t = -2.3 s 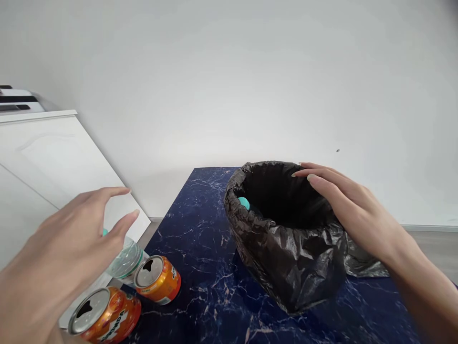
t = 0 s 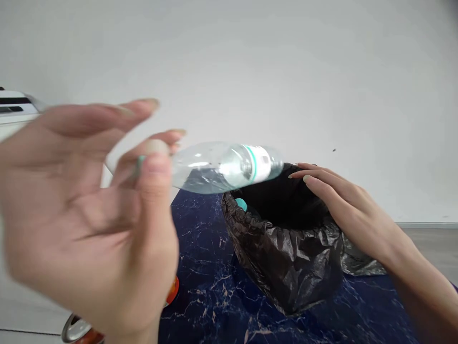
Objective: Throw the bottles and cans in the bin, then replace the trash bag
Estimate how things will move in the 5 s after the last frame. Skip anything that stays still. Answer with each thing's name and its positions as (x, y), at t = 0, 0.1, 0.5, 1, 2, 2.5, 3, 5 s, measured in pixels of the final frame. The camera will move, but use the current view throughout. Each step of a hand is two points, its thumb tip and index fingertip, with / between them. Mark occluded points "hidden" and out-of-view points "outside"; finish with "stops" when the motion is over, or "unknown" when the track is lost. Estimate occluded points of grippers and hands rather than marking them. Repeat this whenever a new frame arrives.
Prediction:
orange soda can: (82, 332) (82, 332) (82, 332) (82, 332) (82, 332) (132, 288) (218, 210) (271, 203)
black trash bag: (284, 241) (284, 241) (284, 241) (284, 241) (284, 241) (284, 241) (284, 241) (290, 211)
right hand: (306, 176)/(288, 177) (307, 175)/(288, 175) (310, 171)/(293, 167) (309, 174)/(292, 172) stops

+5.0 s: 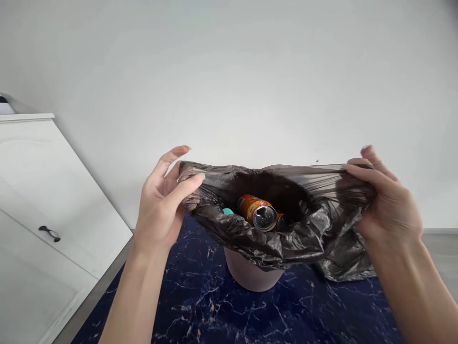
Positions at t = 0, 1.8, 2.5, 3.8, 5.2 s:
black trash bag: (276, 220) (269, 195) (260, 188) (282, 210) (293, 221)
left hand: (204, 177)/(190, 151) (202, 202)/(202, 192) (182, 163)/(194, 155) (262, 204)/(287, 213) (261, 206)/(279, 218)

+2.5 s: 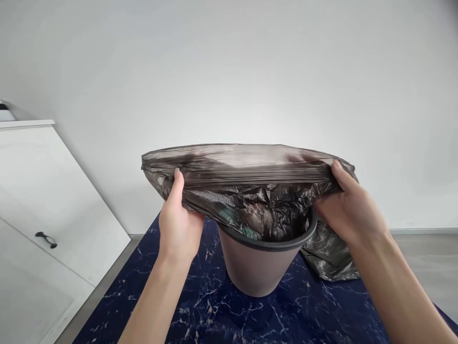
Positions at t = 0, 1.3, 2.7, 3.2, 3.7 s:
black trash bag: (254, 191) (273, 211) (283, 222) (288, 222) (295, 221)
left hand: (180, 168)/(192, 160) (253, 205)/(275, 213) (254, 207)/(271, 219) (261, 209)/(281, 231) (272, 227)/(285, 251)
right hand: (329, 159)/(308, 156) (299, 199)/(275, 208) (333, 171)/(318, 192) unknown

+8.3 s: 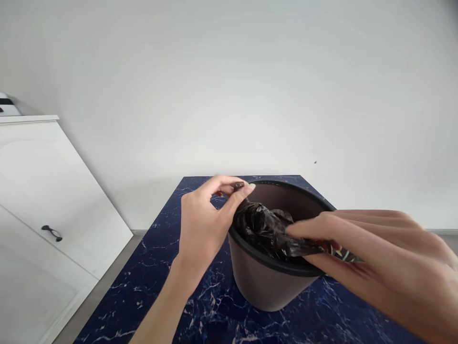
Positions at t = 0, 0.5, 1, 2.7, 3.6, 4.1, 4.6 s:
black trash bag: (272, 231) (268, 230) (264, 235) outside outside (443, 328) (448, 330)
brown plastic waste bin: (273, 266) (273, 266) (273, 266) (266, 262) (264, 240) (247, 228) (239, 232)
left hand: (252, 186)/(245, 189) (226, 177)/(215, 171) (243, 177)/(230, 172) (229, 201)/(233, 171) (227, 205)/(232, 173) (213, 200)/(216, 171) (215, 192)/(219, 169)

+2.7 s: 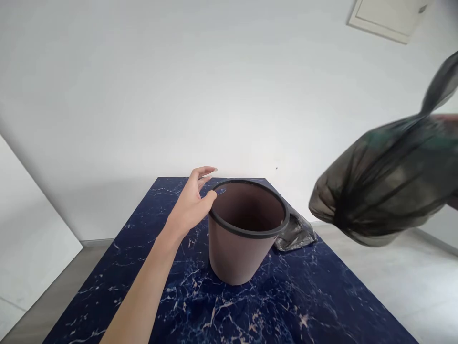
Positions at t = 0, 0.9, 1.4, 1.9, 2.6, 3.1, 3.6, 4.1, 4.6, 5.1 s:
black trash bag: (386, 182) (343, 260) (338, 266) stops
spare black trash bag: (293, 232) (293, 232) (293, 232) (293, 232) (293, 232) (293, 232) (293, 232) (259, 197) (261, 188) (264, 167)
brown plastic waste bin: (242, 234) (240, 221) (227, 214) (223, 215) stops
left hand: (214, 194)/(217, 171) (211, 198)/(216, 173) (199, 195)/(203, 171) (202, 187)/(206, 168) (186, 178)/(196, 167) (180, 171)/(189, 164) (188, 174)/(199, 168) (195, 175)/(204, 169) (204, 175)/(211, 171) (220, 165)/(219, 158)
right hand: (412, 131)/(402, 128) (348, 254)/(338, 245) (322, 278)/(316, 273) (293, 270)/(282, 259) (266, 251)/(269, 243) (262, 249)/(269, 239) (260, 233)/(267, 219) (274, 191)/(280, 176) unknown

